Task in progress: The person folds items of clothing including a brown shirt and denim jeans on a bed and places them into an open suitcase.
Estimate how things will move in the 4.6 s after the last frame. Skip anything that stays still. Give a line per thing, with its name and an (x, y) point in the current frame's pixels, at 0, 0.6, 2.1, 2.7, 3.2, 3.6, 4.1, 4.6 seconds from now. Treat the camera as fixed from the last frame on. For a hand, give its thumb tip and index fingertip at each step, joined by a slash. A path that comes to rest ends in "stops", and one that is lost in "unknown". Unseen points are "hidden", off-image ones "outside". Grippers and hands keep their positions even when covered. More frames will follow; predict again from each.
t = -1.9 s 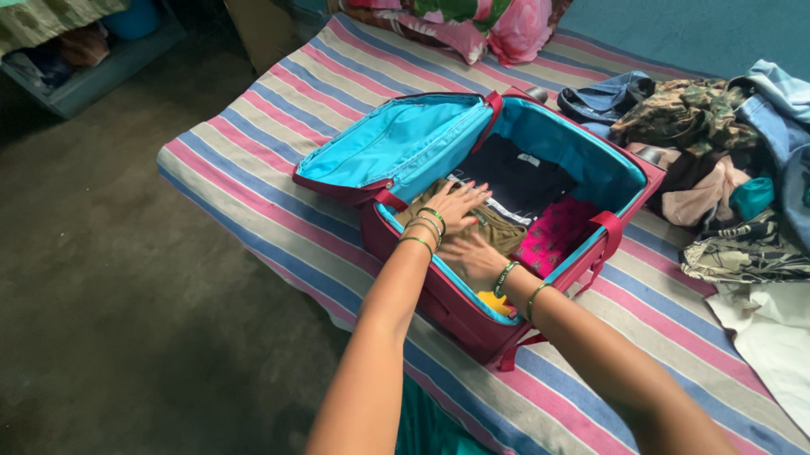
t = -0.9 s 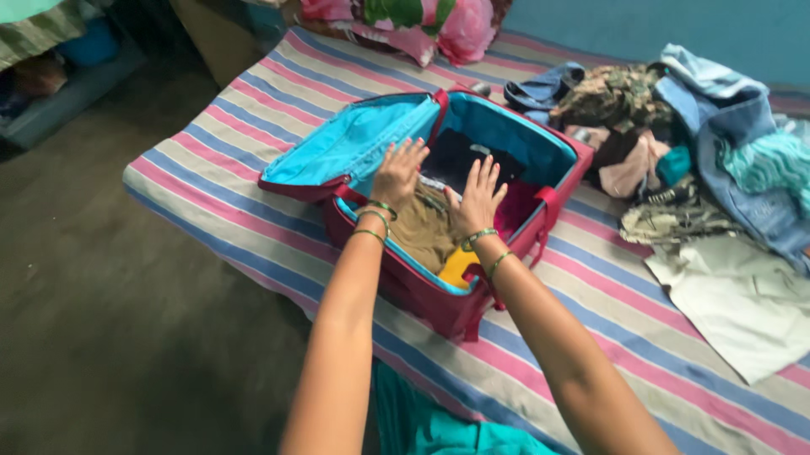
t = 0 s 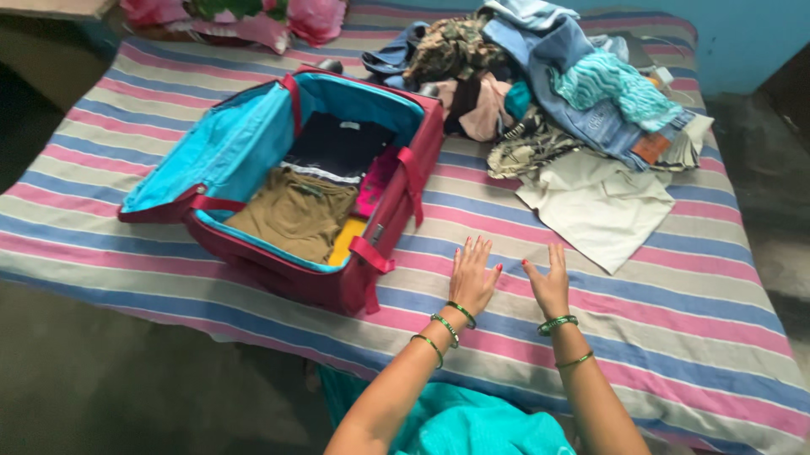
light blue denim jeans: (576, 107) (576, 107) (529, 121) (512, 164) (518, 148) (528, 206) (525, 221) (527, 189)
teal and white striped garment: (614, 86) (614, 86) (594, 125) (550, 215) (537, 205) (614, 110) (589, 155) (603, 126)
left hand: (499, 266)/(488, 240) (503, 287)/(488, 252) (493, 275)/(492, 256) (491, 273)/(484, 274) (498, 283)/(488, 280) stops
right hand: (523, 263)/(552, 243) (538, 255)/(553, 238) (560, 197)/(560, 194) (507, 264)/(510, 254) (555, 205)/(553, 174) (647, 124)/(678, 99) (533, 204)/(530, 171) (632, 127)/(638, 126)

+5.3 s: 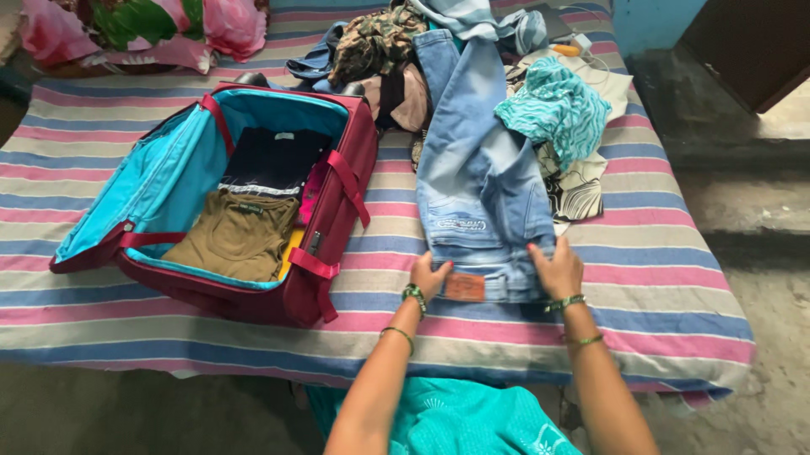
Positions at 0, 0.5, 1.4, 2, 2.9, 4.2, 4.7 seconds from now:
light blue denim jeans: (481, 171) (477, 181) (490, 200) (515, 213) (508, 210) (453, 254) (479, 273)
left hand: (453, 264)/(444, 259) (433, 258)/(430, 245) (480, 291)/(482, 285) (499, 279)/(501, 263) (466, 278)/(467, 282) (371, 385)/(373, 351) (350, 355)/(362, 314)
right hand: (532, 247)/(558, 239) (492, 312)/(534, 259) (548, 329)/(570, 313) (519, 326)/(510, 299) (498, 317)/(488, 284) (487, 205)/(485, 203) (565, 168)/(565, 159)

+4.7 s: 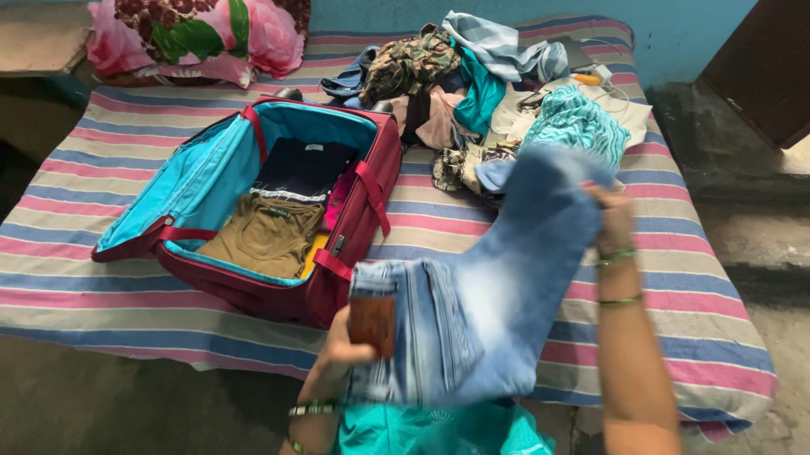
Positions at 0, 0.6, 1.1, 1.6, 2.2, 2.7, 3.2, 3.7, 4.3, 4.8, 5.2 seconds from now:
light blue denim jeans: (500, 284) (565, 280) (567, 280) (576, 278) (577, 282) (570, 281) (563, 286) stops
left hand: (372, 353)/(385, 315) (415, 255)/(407, 238) (411, 252)/(396, 238) (488, 267)/(486, 237) (489, 271)/(475, 239) (487, 270)/(473, 239) (487, 271)/(473, 240) (487, 272)/(474, 241) (482, 275)/(471, 242) (481, 269)/(464, 236) (478, 267)/(463, 233)
right hand: (589, 188)/(589, 180) (678, 300)/(705, 282) (731, 288)/(754, 282) (524, 278)/(540, 252) (650, 267)/(676, 246) (515, 281)/(520, 256) (550, 259)/(554, 260) (573, 289)/(570, 302) (486, 275)/(491, 248) (567, 268)/(592, 246) (567, 300)/(585, 274)

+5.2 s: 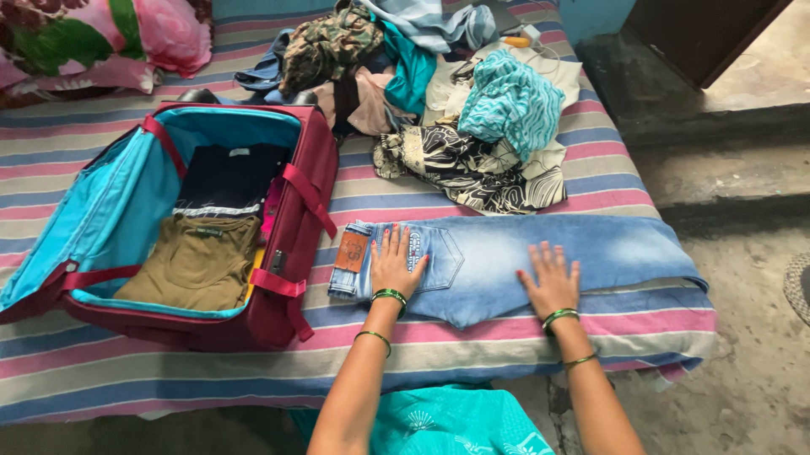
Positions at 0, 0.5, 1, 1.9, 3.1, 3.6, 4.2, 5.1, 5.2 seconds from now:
light blue denim jeans: (509, 263) (511, 260) (507, 259) (476, 259) (452, 265) stops
left hand: (425, 259)/(405, 226) (520, 285)/(506, 249) (521, 285)/(512, 251) (417, 253)/(447, 236) (362, 249)/(356, 234) (353, 259)/(344, 237) (353, 266)/(342, 274) (352, 266)/(336, 256) (353, 269)/(337, 260)
right hand: (517, 275)/(531, 247) (610, 282)/(656, 283) (659, 249)/(679, 269) (540, 277)/(517, 249) (527, 291)/(518, 268) (526, 293)/(517, 275) (523, 289)/(521, 276) stops

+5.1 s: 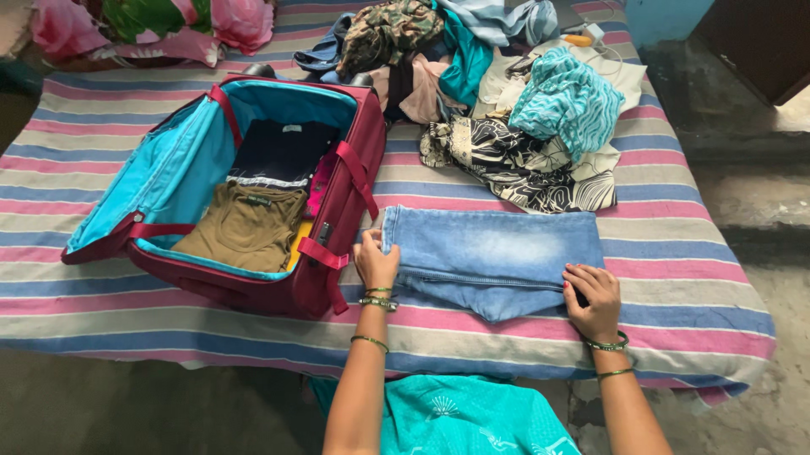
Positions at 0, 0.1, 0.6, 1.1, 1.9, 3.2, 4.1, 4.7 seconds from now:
left hand: (394, 247)/(379, 236) (394, 250)/(379, 239) (401, 250)/(381, 243) (396, 244)/(383, 235) (453, 239)/(442, 208) (457, 240)/(427, 206) (448, 237)/(425, 207) (444, 237)/(409, 203)
right hand: (567, 284)/(565, 275) (567, 284)/(565, 275) (568, 283)/(567, 274) (569, 283)/(567, 273) (458, 242)/(465, 214) (550, 233)/(589, 207) (501, 238)/(512, 212) (549, 241)/(576, 216)

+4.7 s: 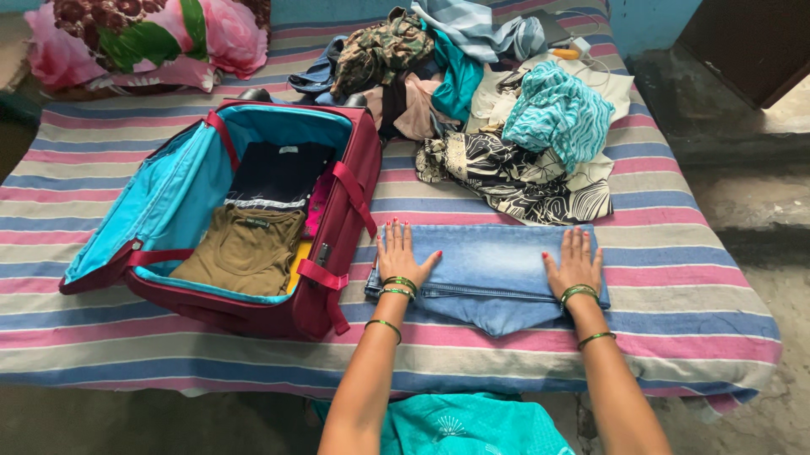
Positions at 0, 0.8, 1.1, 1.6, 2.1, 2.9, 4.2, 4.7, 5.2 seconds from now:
light blue denim jeans: (491, 269) (493, 274) (497, 275) (511, 274) (544, 266) (547, 264) (556, 265) (552, 267) (546, 262)
left hand: (440, 254)/(403, 221) (411, 259)/(377, 234) (400, 261)/(375, 255) (434, 227)/(427, 233) (549, 213)/(518, 198) (613, 267)/(598, 242) (584, 258)/(588, 239) (550, 277)/(536, 242) (558, 286)/(538, 247)
right hand: (545, 254)/(570, 227) (471, 256)/(476, 228) (472, 255)/(479, 228) (479, 257)/(483, 230) (497, 286)/(501, 263) (501, 343)/(496, 314) (564, 324)/(552, 320) (535, 249)/(542, 222) (551, 248)/(568, 215)

